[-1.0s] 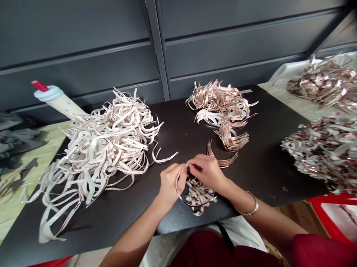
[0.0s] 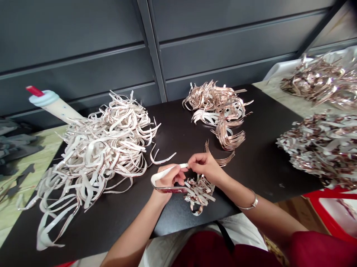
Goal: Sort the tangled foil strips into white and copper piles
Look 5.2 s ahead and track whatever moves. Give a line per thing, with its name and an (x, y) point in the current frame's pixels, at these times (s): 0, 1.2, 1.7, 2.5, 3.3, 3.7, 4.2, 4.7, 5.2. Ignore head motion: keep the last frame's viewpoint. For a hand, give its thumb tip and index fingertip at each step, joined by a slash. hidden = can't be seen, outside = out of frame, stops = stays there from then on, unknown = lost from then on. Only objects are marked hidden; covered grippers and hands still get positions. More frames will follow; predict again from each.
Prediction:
copper and white foil strip: (155, 184) (167, 194) (178, 198) (182, 198) (185, 193) (172, 197) (152, 181) (173, 157) (195, 148)
left hand: (179, 164)/(184, 168) (182, 166)/(185, 175) (183, 170)/(187, 173) (184, 170)/(189, 172) (185, 170)/(189, 175) (181, 166)/(186, 172) (183, 167)/(183, 174) (189, 177)/(182, 186) (183, 171)/(187, 178)
right hand: (190, 163)/(190, 168) (189, 167)/(183, 165) (187, 168)/(180, 167) (186, 167)/(185, 173) (187, 166)/(188, 172) (187, 162)/(187, 165) (187, 171)/(190, 173) (184, 177)/(186, 178) (193, 166)/(190, 169)

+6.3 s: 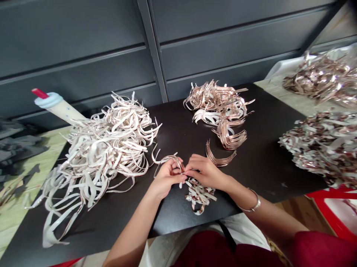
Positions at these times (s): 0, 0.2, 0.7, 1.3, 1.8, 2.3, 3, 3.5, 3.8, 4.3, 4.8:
copper and white foil strip: (176, 159) (174, 159) (174, 161) (176, 157) (183, 157) (181, 154) (179, 164) (175, 158) (158, 158) (153, 151) (158, 144)
left hand: (189, 178)/(182, 163) (188, 180)/(181, 167) (185, 172)/(180, 163) (177, 163)/(180, 167) (185, 175)/(185, 180) (179, 171)/(186, 163) (184, 173)/(187, 170) (180, 167)/(184, 161) (177, 166)/(180, 163) (160, 156)/(164, 155) (164, 155)/(166, 149)
right hand: (185, 171)/(187, 176) (189, 165)/(191, 170) (190, 172)/(193, 176) (207, 147)/(204, 150) (182, 169)/(190, 170) (187, 166)/(184, 159) (194, 162)/(186, 154) (197, 167)/(182, 155) (201, 163)/(189, 150) (207, 184)/(191, 184) (217, 156)/(212, 157)

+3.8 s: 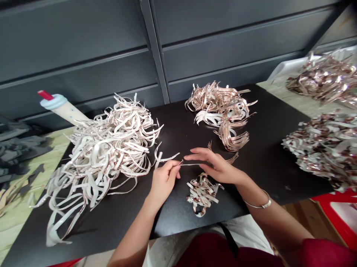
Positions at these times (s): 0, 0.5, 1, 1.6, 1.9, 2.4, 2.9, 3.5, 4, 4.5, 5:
copper and white foil strip: (160, 159) (155, 152) (160, 145) (160, 156) stops
copper and white foil strip: hidden hidden (214, 158) (207, 141) (168, 163) (164, 160) (162, 171) (161, 185) (162, 161) (168, 191) (180, 198)
left hand: (178, 167)/(181, 164) (162, 157)/(165, 157) (165, 156)/(167, 150) (185, 166)/(188, 162) (168, 160)/(171, 164) (159, 162)/(178, 161) (184, 166)/(183, 172) (178, 163)/(181, 165) (184, 173)/(187, 179) (183, 166)/(185, 178) (187, 171)/(188, 179)
right hand: (203, 165)/(191, 152) (209, 186)/(193, 185) (219, 158)/(213, 158) (217, 148)/(213, 150) (185, 164)/(184, 166) (195, 160)/(190, 162) (187, 168)/(183, 168) (197, 172)/(187, 171) (194, 171)/(187, 170) (190, 167)/(184, 165) (189, 167)/(188, 172)

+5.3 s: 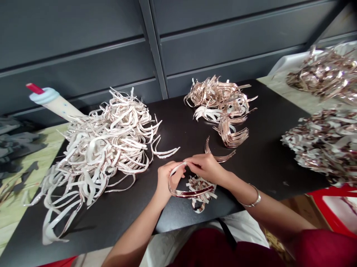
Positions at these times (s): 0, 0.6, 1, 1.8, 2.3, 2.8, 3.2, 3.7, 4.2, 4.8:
copper and white foil strip: (175, 193) (178, 190) (184, 190) (181, 196) (165, 197) (178, 153) (189, 147) (181, 146) (182, 157) (175, 156)
left hand: (185, 166)/(188, 172) (186, 165)/(189, 169) (186, 166)/(189, 172) (186, 168)/(189, 171) (187, 167)/(188, 171) (190, 170)/(185, 177) (183, 168)/(183, 176) (185, 170)/(187, 177) (190, 173)/(188, 159) (188, 179)/(184, 166)
right hand: (188, 163)/(186, 169) (190, 161)/(187, 166) (188, 163)/(190, 169) (187, 160)/(186, 165) (188, 166)/(191, 169) (187, 168)/(189, 171) (196, 160)/(193, 163) (186, 163)/(190, 166) (185, 170)/(189, 172) (190, 162)/(188, 165)

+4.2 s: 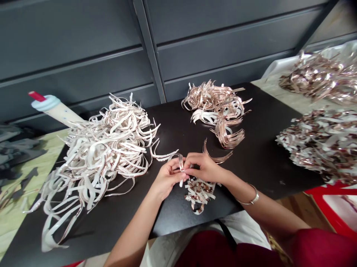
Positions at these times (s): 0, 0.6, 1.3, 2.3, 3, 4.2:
copper and white foil strip: (181, 159) (173, 159) (174, 161) (174, 158) (182, 159) (175, 167)
left hand: (188, 175)/(186, 161) (186, 180)/(182, 167) (187, 175)/(180, 159) (185, 172)/(184, 166) (184, 172)/(182, 181) (182, 168)/(181, 155)
right hand: (184, 171)/(188, 174) (188, 164)/(187, 167) (191, 167)/(176, 161) (205, 152)/(212, 154) (179, 171)/(187, 172) (188, 163)/(182, 159)

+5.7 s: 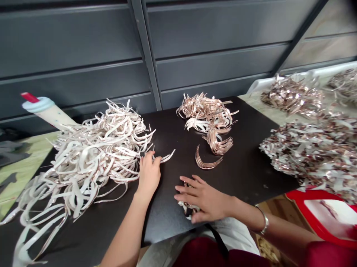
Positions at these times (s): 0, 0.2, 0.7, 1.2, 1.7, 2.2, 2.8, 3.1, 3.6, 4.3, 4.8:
copper and white foil strip: (150, 151) (152, 149) (153, 149) (148, 168) stops
copper and white foil strip: hidden hidden (202, 157) (201, 151) (166, 165) (168, 170) (150, 184) (159, 198) (172, 202) (172, 201) (163, 200)
left hand: (157, 162)/(161, 158) (156, 162)/(160, 155) (156, 162)/(158, 155) (175, 170)/(180, 168) (171, 166)/(173, 169) (168, 166)/(171, 163) (177, 170)/(174, 177) (176, 170)/(178, 177) (178, 175)/(183, 171) (178, 175)/(184, 171) (178, 172)/(183, 172)
right hand: (189, 217)/(177, 199) (201, 176)/(194, 170) (213, 157)/(211, 161) (206, 157)/(205, 154) (180, 173)/(181, 172) (183, 166)/(180, 167) (180, 171)/(180, 172) (181, 170)/(178, 170) (181, 168)/(179, 173) (183, 168)/(182, 174) (184, 168)/(184, 171)

